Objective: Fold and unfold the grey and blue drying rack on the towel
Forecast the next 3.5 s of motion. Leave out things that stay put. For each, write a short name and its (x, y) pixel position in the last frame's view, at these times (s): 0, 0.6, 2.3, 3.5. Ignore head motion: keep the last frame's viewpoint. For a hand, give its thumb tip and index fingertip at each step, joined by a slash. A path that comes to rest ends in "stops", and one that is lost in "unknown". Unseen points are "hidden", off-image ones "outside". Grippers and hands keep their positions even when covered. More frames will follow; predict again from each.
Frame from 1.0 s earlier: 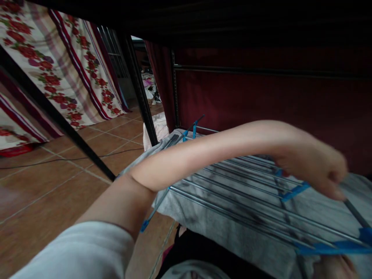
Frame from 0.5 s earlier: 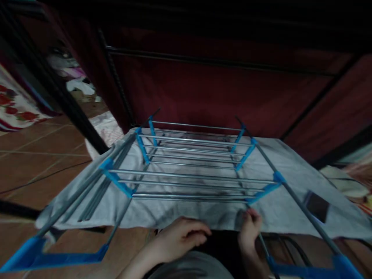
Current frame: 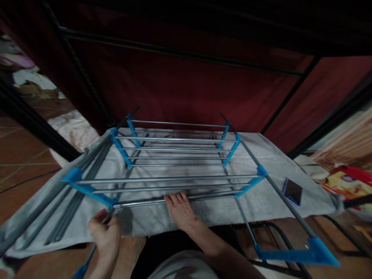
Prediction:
right hand: (174, 206)/(166, 198) (167, 202)/(164, 198) (170, 211)/(166, 202) (171, 204)/(167, 201)

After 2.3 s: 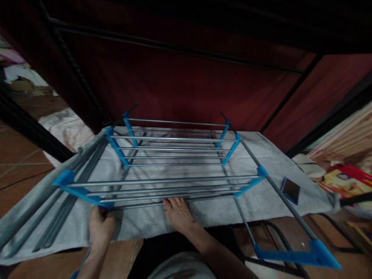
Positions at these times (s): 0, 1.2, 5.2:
grey and blue drying rack: hidden (180, 170) (183, 157)
bunch of silver metal rods: (173, 202) (174, 205) (179, 183)
right hand: (164, 213)/(161, 204) (166, 206)/(161, 202) (230, 188)/(235, 178)

